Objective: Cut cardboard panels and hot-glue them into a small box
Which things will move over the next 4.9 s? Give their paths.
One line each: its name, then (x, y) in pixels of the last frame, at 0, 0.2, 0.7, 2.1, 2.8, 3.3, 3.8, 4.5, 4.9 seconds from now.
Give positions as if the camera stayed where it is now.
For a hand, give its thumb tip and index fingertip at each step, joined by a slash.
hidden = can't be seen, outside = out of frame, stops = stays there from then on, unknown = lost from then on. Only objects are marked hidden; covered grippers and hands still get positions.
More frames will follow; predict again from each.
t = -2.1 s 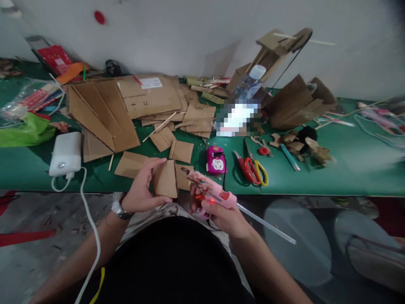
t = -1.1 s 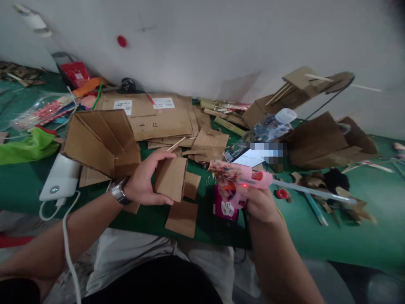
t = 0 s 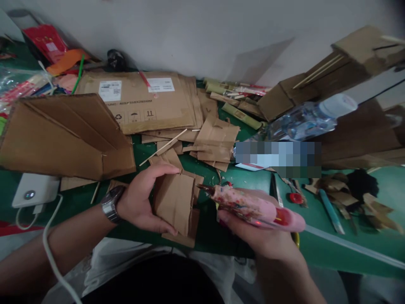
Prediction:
small trapezoid cardboard panel: (175, 202) (175, 202) (171, 196) (175, 194) (179, 187) (178, 195) (180, 175) (185, 198) (173, 184)
pink hot glue gun: (256, 209) (256, 212) (260, 209) outside (318, 287) (249, 217) (283, 223) (266, 237) (267, 241)
left hand: (173, 239)/(177, 169) (172, 239)/(176, 169) (170, 232)/(172, 165) (174, 224)/(178, 169) (181, 238)/(181, 158) (182, 226)/(180, 165) (180, 209)/(183, 152) (181, 226)/(200, 175) (178, 193)/(187, 157)
right hand: (215, 209)/(224, 219) (215, 212)/(226, 222) (227, 220)/(221, 203) (233, 299)/(219, 240) (254, 281)/(229, 219) (230, 226)/(210, 203) (254, 232)/(237, 184) (236, 245)/(227, 228) (239, 243)/(231, 238)

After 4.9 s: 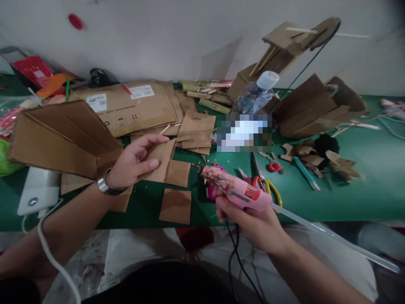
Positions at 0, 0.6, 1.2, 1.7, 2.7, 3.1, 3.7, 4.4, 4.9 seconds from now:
small trapezoid cardboard panel: (158, 161) (159, 188) (166, 199) (167, 202) stops
pink hot glue gun: (237, 190) (225, 199) (228, 199) stops
left hand: (161, 164)/(168, 140) (165, 175)/(165, 168) (166, 189)/(171, 177) stops
right hand: (215, 194)/(214, 199) (205, 206)/(192, 190) (204, 205)/(193, 192) (200, 204)/(194, 192) (201, 208)/(197, 190) (198, 209)/(193, 188) (198, 212)/(194, 191) (199, 210)/(198, 194) (199, 209)/(196, 193)

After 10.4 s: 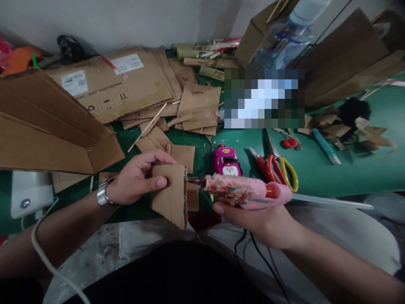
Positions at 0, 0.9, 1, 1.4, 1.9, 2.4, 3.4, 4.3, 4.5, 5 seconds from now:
small trapezoid cardboard panel: (170, 194) (169, 192) (169, 192) (168, 190) (167, 188) (167, 186) (166, 183) (166, 182) (166, 181) (166, 178)
left hand: (168, 184)/(174, 167) (167, 181)/(173, 164) (167, 181)/(172, 164) (166, 179)/(172, 164) (166, 178)/(171, 163) (165, 176)/(169, 160) (163, 174)/(168, 157) (161, 171)/(167, 155) stops
right hand: (210, 205)/(199, 184) (209, 207)/(196, 185) (208, 206)/(196, 184) (209, 207)/(197, 185) (209, 210)/(197, 187) (209, 211)/(198, 191) (210, 212)/(198, 188) (207, 214)/(198, 199) (208, 215)/(198, 196) (209, 213)/(196, 191)

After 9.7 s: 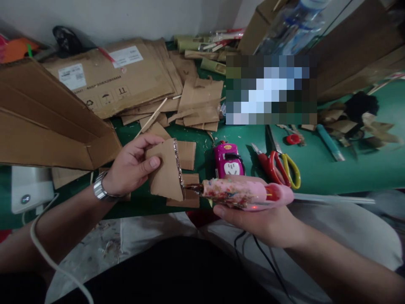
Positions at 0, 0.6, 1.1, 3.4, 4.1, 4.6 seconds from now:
small trapezoid cardboard panel: (165, 170) (164, 169) (164, 166) hidden (159, 155) (157, 151)
pink hot glue gun: (246, 193) (246, 193) (248, 194) (253, 199) (255, 180) (254, 168)
right hand: (210, 210)/(203, 195) (211, 208)/(203, 196) (211, 207)/(208, 201) (219, 201)/(231, 207) (225, 197)/(221, 185) (229, 210)/(222, 174)

